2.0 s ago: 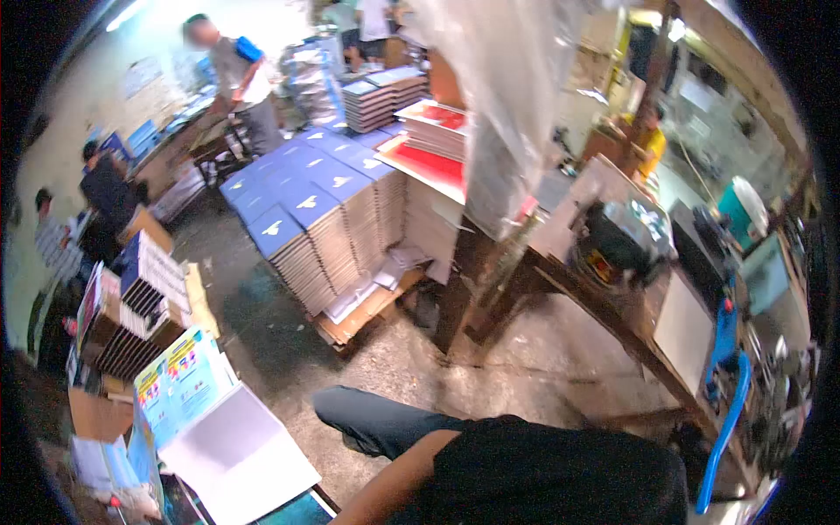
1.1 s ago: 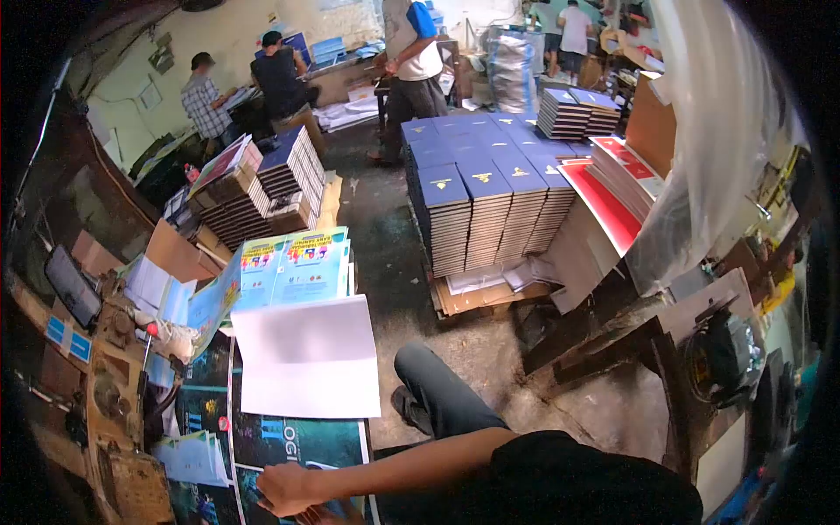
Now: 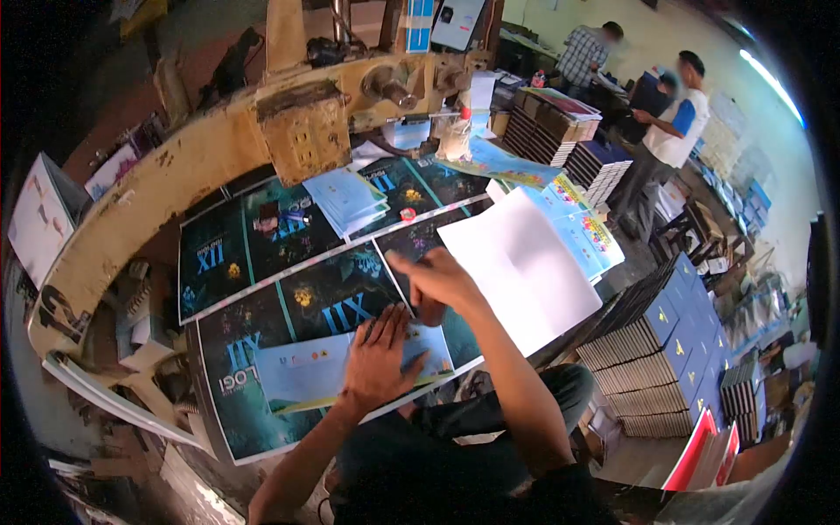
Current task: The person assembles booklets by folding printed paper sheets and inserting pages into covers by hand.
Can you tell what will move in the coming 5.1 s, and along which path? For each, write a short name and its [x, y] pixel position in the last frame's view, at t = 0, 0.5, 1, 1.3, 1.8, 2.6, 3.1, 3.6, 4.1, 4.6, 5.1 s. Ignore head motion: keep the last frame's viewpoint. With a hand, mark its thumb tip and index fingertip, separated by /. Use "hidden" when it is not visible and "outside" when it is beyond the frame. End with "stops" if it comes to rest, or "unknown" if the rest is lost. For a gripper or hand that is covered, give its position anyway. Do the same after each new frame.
brown wooden folding block: [428, 302] [418, 247] [418, 247] [418, 247] [418, 247] [418, 247] [418, 247] [418, 247] [418, 247] [418, 247] [338, 288]
stack of folded light-blue covers: [352, 367] [353, 358] [352, 352] [360, 350] [354, 357] [350, 359] [351, 358] [351, 358] [352, 357] [347, 365] [351, 366]
right hand: [387, 257]/[417, 293] [404, 196]/[424, 193] [452, 65]/[466, 51] [450, 60]/[467, 46] [445, 56]/[462, 45] [447, 62]/[458, 49] [437, 63]/[443, 47] [444, 57]/[454, 42] [462, 82]/[471, 67] [404, 197]/[409, 192] [331, 246]/[339, 285]

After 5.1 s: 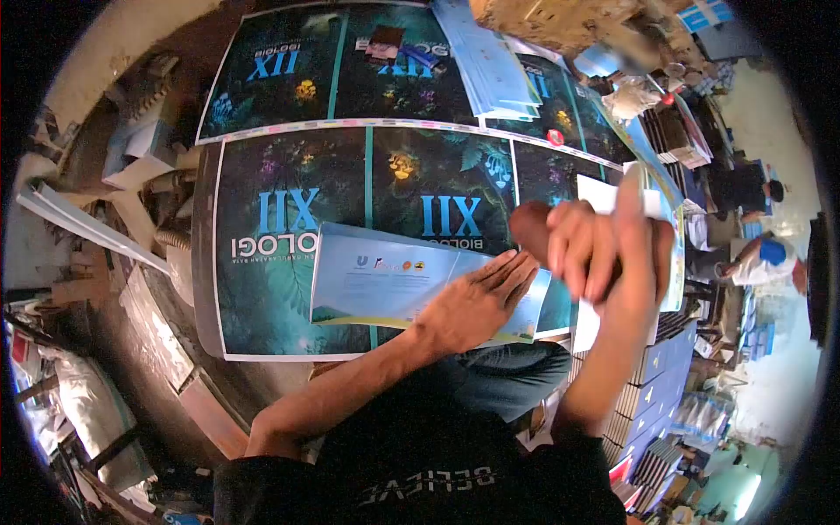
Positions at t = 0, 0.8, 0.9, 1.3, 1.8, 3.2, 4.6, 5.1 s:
brown wooden folding block: [535, 230] [421, 239] [417, 243] [363, 238] [345, 226] [562, 221] stops
stack of folded light-blue covers: [427, 282] [407, 275] [406, 276] [395, 274] [390, 277] [438, 293] [461, 299] [498, 302]
stack of folded light-blue covers: [490, 66] [490, 66] [490, 66] [490, 66] [490, 66] [490, 66] [490, 66] [501, 82]
left hand: [502, 308]/[524, 273] [490, 295]/[496, 270] [477, 298]/[484, 276] [469, 296]/[474, 270] [448, 304]/[442, 267] [376, 317]/[392, 239] [378, 288]/[402, 253] [513, 65]/[481, 65]
right hand: [604, 197]/[561, 240] [372, 173]/[403, 245] [372, 176]/[402, 248] [311, 171]/[355, 246] [283, 173]/[314, 229] [558, 134]/[578, 137] [477, 327]/[476, 274] [510, 334]/[514, 291]

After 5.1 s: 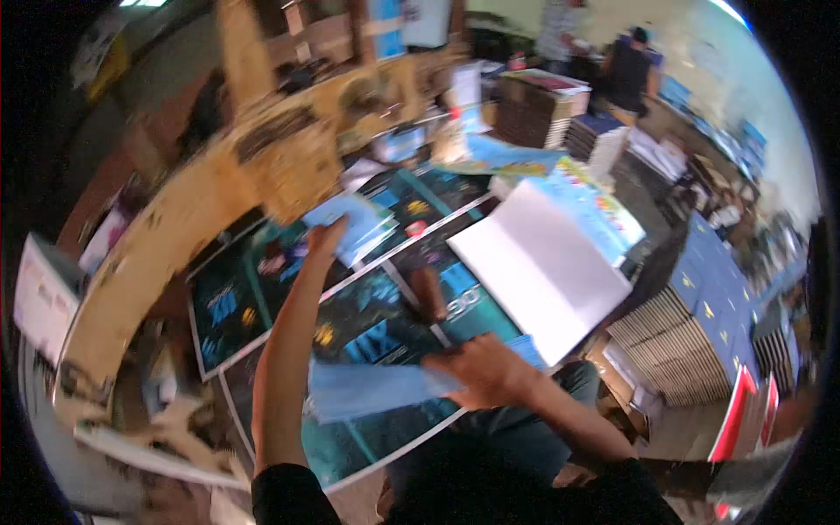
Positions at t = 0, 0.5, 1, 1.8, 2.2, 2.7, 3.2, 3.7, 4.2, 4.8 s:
stack of folded light-blue covers: [420, 381] [430, 376] [421, 393] [374, 419] [375, 409] [388, 406] [377, 403] stops
stack of folded light-blue covers: [352, 226] [351, 227] [304, 287] hidden hidden hidden hidden hidden hidden hidden
left hand: [348, 209]/[339, 222] [364, 227]/[315, 229] [311, 322]/[287, 277] [363, 456]/[333, 407] [333, 448]/[330, 400] [321, 458]/[287, 401] [298, 443]/[262, 418] [305, 413]/[249, 365] [363, 414]/[359, 379] [353, 393]/[380, 375]
right hand: [448, 396]/[427, 365] [450, 396]/[421, 359] [455, 403]/[422, 379] [401, 428]/[361, 372] [397, 420]/[378, 378] [464, 406]/[449, 355] [430, 415]/[444, 374] [443, 414]/[469, 379] [460, 408]/[472, 379] [459, 472]/[449, 425]

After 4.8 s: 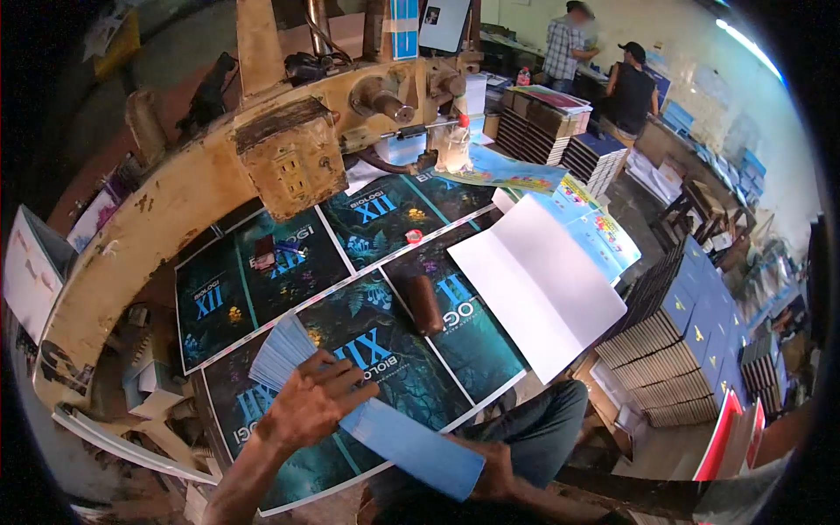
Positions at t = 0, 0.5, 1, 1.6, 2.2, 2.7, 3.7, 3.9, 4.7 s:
stack of folded light-blue covers: [367, 413] [369, 412] [356, 409] stops
left hand: [341, 402]/[372, 386] [356, 419]/[376, 380] [361, 417]/[375, 384] [358, 416]/[372, 387] stops
right hand: [447, 488]/[439, 439] [453, 465]/[435, 426] [400, 432]/[399, 398] [416, 408]/[409, 364] [407, 439]/[401, 406] [413, 420]/[404, 399] [422, 407]/[406, 389] [402, 437]/[394, 401] [400, 447]/[394, 406]

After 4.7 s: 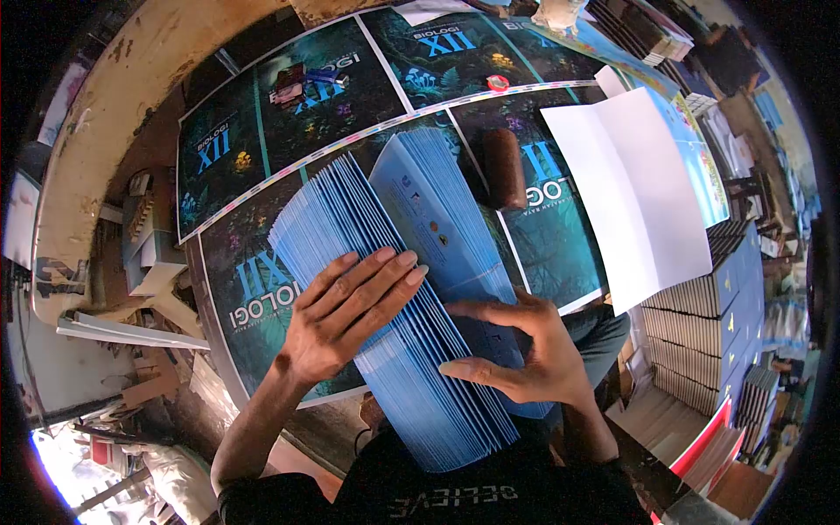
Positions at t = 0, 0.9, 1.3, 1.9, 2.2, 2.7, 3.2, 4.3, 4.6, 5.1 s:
right hand: [448, 377]/[449, 311] [450, 380]/[448, 299] [469, 347]/[457, 300] [460, 354]/[455, 304] [448, 375]/[447, 309] [453, 364]/[447, 308] [462, 355]/[454, 307] [448, 376]/[448, 312] [464, 360]/[461, 297] [464, 355]/[477, 273]

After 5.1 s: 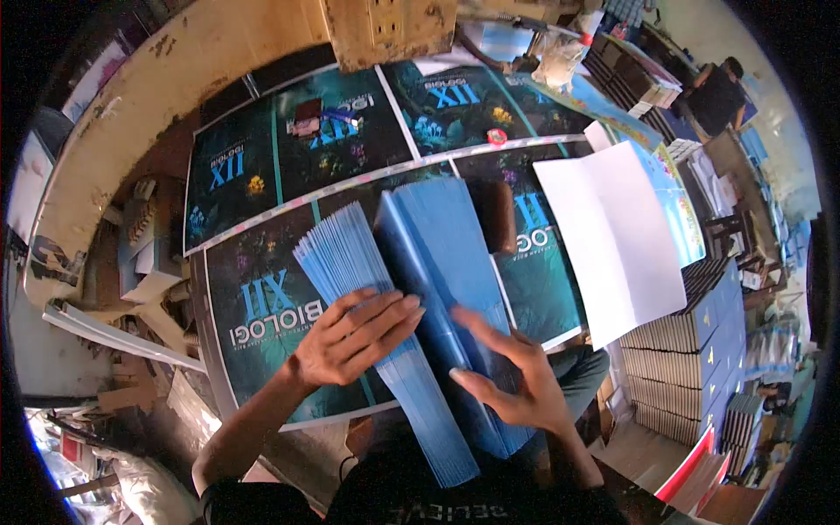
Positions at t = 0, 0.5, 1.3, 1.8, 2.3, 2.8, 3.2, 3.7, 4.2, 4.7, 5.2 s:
brown wooden folding block: [497, 217] [497, 217] [497, 217] [497, 217] [497, 217] [497, 217] [497, 217] [529, 193] [565, 126] [580, 155] [501, 163]
stack of folded light-blue covers: [385, 341] [384, 344] [349, 337] [339, 331] [353, 335] [374, 345] [264, 183] [255, 201] [261, 194] [258, 201] [258, 201]
stack of folded light-blue covers: [453, 302] [462, 261] [447, 134] [457, 83] [432, 90] [447, 94] stops
left hand: [395, 331]/[413, 316] [378, 346]/[405, 335] [346, 327]/[361, 310] [346, 332]/[367, 311] [347, 345]/[359, 318] [346, 327]/[357, 302] [235, 196]/[220, 180] [244, 222]/[206, 199] [257, 206]/[219, 199] [439, 309]/[414, 270] [462, 294]/[439, 253]
right hand: [460, 379]/[474, 306] [491, 361]/[515, 280] [547, 203]/[502, 128] [405, 74]/[398, 62] [405, 122]/[418, 88] [530, 322]/[536, 282] [522, 317]/[545, 266] [518, 205]/[545, 169] [548, 132]/[584, 119] [572, 306]/[613, 274] [501, 192]/[523, 157]

